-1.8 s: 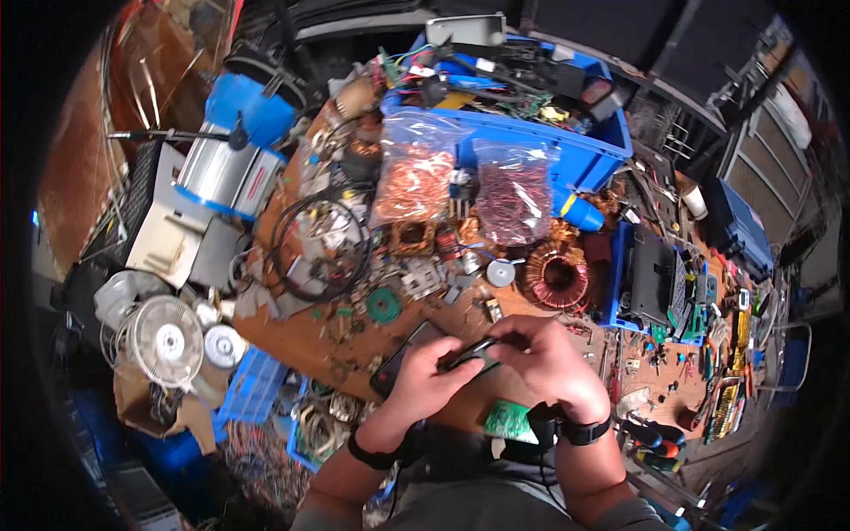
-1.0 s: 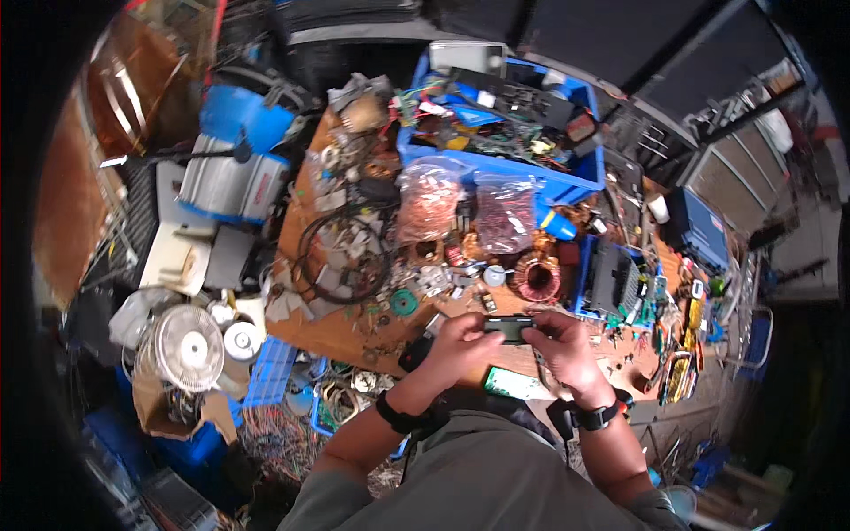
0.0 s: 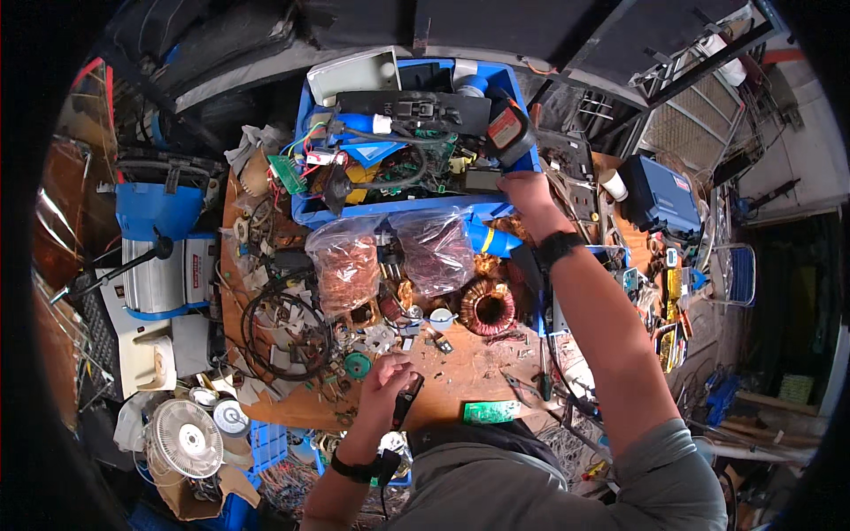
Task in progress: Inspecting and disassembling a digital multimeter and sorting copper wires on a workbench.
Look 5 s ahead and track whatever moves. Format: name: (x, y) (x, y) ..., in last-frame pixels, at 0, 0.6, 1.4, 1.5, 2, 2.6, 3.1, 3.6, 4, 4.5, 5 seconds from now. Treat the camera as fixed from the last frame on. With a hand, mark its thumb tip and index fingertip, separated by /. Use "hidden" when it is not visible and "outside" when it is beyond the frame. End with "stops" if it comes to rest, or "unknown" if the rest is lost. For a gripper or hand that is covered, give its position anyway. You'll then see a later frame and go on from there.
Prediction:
green circuit board: (495, 412) (495, 412) (495, 412) (484, 413) (474, 405) (421, 441) (366, 473) (345, 465) (344, 459) (350, 476) hidden
red-handled long-nose pliers: (523, 390) (523, 390) (523, 390) (523, 390) (523, 390) (523, 390) (523, 390) (523, 390) (523, 390) (515, 419) (520, 408)
left hand: (407, 371)/(406, 359) (392, 375)/(394, 363) (412, 413)/(413, 404) (418, 439)/(420, 430) (416, 484)/(416, 473) (422, 456)/(420, 450) (362, 481)/(362, 479) (333, 475)/(334, 472) (327, 460)/(325, 457) (323, 470)/(317, 465) (434, 431)/(432, 426)
right hand: (500, 178)/(504, 177) (490, 169)/(494, 175) (535, 376)/(547, 359) (499, 424)/(501, 398) (486, 423)/(493, 395) (434, 457)/(430, 429) (409, 441)/(403, 437) (437, 440)/(432, 434) (446, 446)/(445, 436) (524, 400)/(533, 392) (520, 387)/(531, 380)

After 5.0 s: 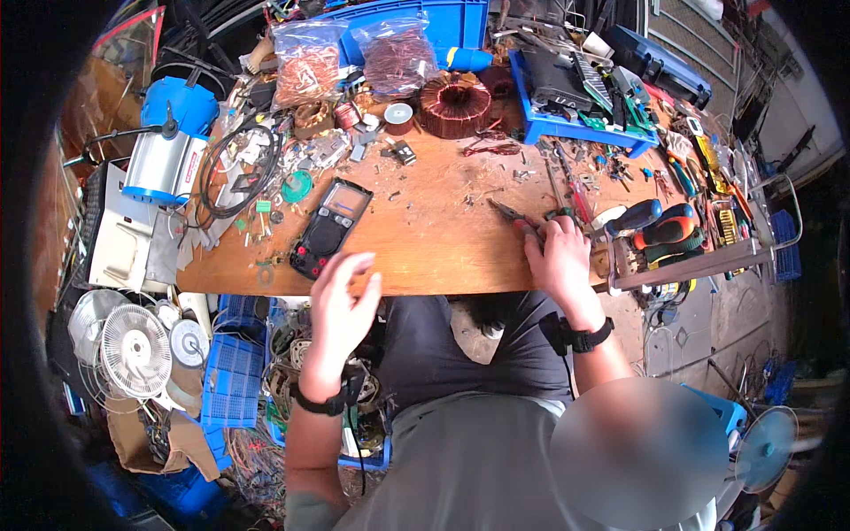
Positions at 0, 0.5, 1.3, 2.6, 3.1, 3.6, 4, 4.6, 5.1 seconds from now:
red-handled long-nose pliers: (521, 222) (544, 226) hidden hidden hidden hidden hidden (544, 232) (544, 232)
bunch of thin copper wire: (471, 177) (471, 177) (473, 188) (454, 175) stops
left hand: (376, 278)/(369, 257) (485, 224)/(477, 181) (472, 190)/(477, 170) (426, 179)/(420, 143) (355, 253)/(342, 227) (319, 287)/(300, 263) (331, 277)/(312, 249) (333, 283)/(317, 259) (332, 286)/(317, 264)
right hand: (530, 239)/(547, 233) (552, 248)/(554, 253) (513, 188)/(510, 181) (508, 213)/(513, 203) (504, 218)/(511, 220) (493, 171)/(498, 166) (489, 213)/(496, 214) (475, 211)/(476, 212) (471, 205)/(478, 201)

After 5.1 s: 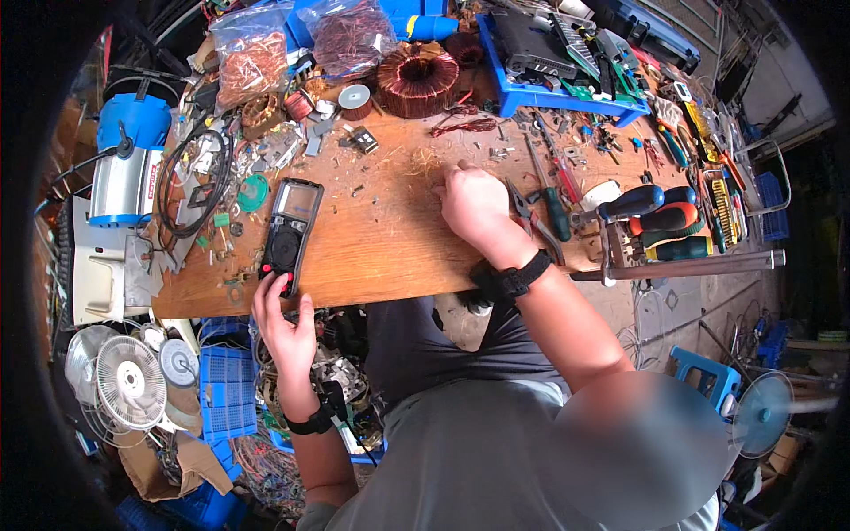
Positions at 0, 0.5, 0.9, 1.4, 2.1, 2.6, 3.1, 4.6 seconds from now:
bunch of thin copper wire: (425, 162) (425, 162) (419, 156) (390, 159) (409, 219) (406, 231) (402, 223) (364, 232)
left hand: (303, 298)/(283, 277) (304, 296)/(285, 275) (305, 298)/(286, 275) (346, 241)/(319, 205) (396, 211)/(397, 208) (402, 229)/(399, 227) (394, 222)/(393, 219) (359, 241)/(351, 229)
right hand: (444, 190)/(451, 184) (453, 179)/(456, 151) (429, 165)/(423, 150) (409, 154)/(419, 150) (408, 199)/(408, 205) (414, 216)/(420, 211) (418, 226)/(407, 207) (437, 148)/(440, 142)

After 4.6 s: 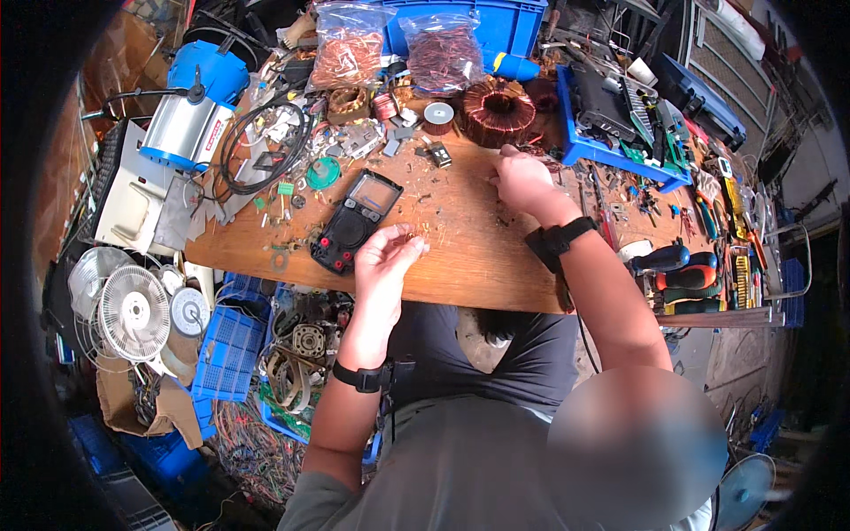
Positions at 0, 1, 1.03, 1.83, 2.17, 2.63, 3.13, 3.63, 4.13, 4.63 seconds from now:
bunch of thin copper wire: (426, 235) (466, 237) (467, 237) (459, 239) (450, 238) (454, 245) (453, 244) (450, 255) (452, 249) (458, 245)
left hand: (417, 243)/(412, 230) (455, 238)/(452, 225) (456, 240)/(454, 228) (458, 257)/(455, 242) (450, 257)/(452, 250) (450, 261)/(452, 252) (448, 271)/(445, 248) (446, 278)/(447, 262) (441, 285)/(446, 242) (444, 281)/(451, 245)
right hand: (497, 179)/(501, 174) (484, 231)/(485, 229) (484, 232)/(485, 231) (472, 255)/(472, 237) (461, 251)/(457, 245) (463, 251)/(462, 259) (463, 258)/(466, 254) (458, 270)/(459, 263) (451, 272)/(457, 252) (464, 257)/(471, 257)

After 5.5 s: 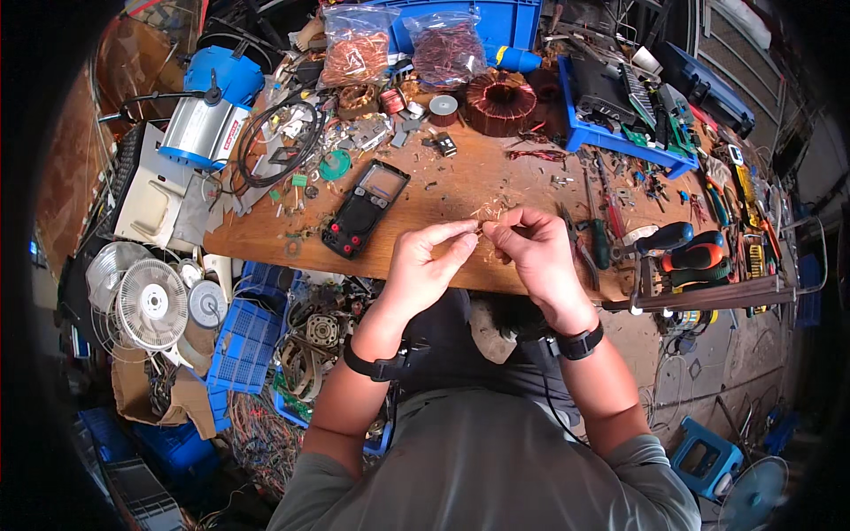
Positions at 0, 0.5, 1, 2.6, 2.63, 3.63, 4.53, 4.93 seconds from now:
bunch of thin copper wire: (489, 223) (481, 225) (491, 209) (659, 115) (653, 103) hidden hidden hidden
clear bag of bright copper wire: (355, 50) (355, 50) (355, 50) (461, 186) (467, 190) (473, 226) (425, 119) (365, 8)
left hand: (471, 241)/(474, 227) (465, 241)/(469, 225) (445, 201)/(451, 168) (437, 116)/(438, 115) (445, 136)/(444, 135) (453, 200)/(446, 192) (400, 36)/(401, 42) outside
right hand: (486, 228)/(488, 233) (474, 238)/(473, 217) (487, 213)/(491, 216) (647, 135)/(647, 137) (633, 125)/(633, 124) (509, 217)/(515, 205) (594, 199)/(597, 192) (544, 254)/(544, 243)

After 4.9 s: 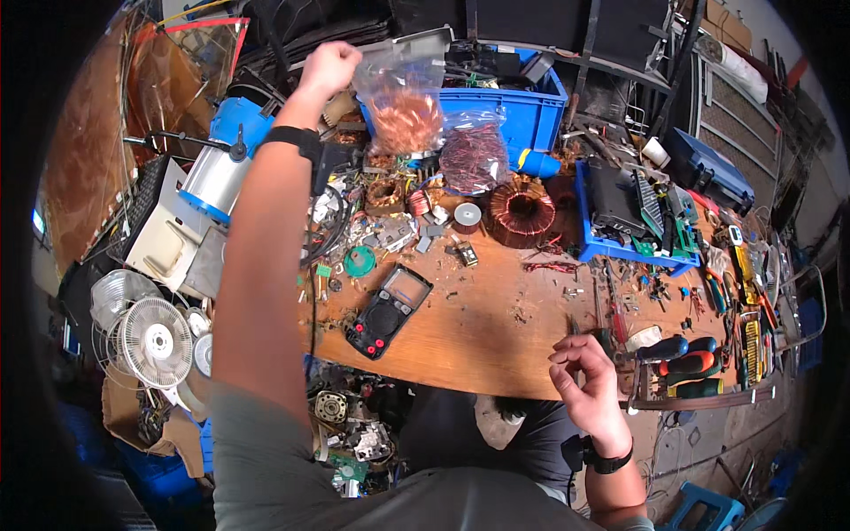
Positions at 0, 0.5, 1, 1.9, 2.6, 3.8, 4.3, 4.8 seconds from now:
black multimeter casing: (389, 311) (389, 311) (389, 311) (389, 311) (389, 311) (337, 316) (311, 394) (384, 372)
clear bag of bright copper wire: (402, 101) (414, 125) (390, 123) (417, 144) (390, 145) (402, 163) stops
left hand: (363, 56)/(361, 56) (394, 112)/(376, 89) (357, 91)/(353, 91) (369, 191)/(351, 166) (363, 115)/(365, 121) (344, 350)/(341, 312) (316, 427)/(318, 385) (376, 381)/(402, 365)
right hand: (555, 371)/(556, 361) (553, 391)/(556, 381) (551, 397)/(552, 390) (551, 425)/(554, 417) (549, 415)/(551, 405) (540, 418)/(547, 409) (408, 289)/(407, 285) (409, 387)/(418, 381)

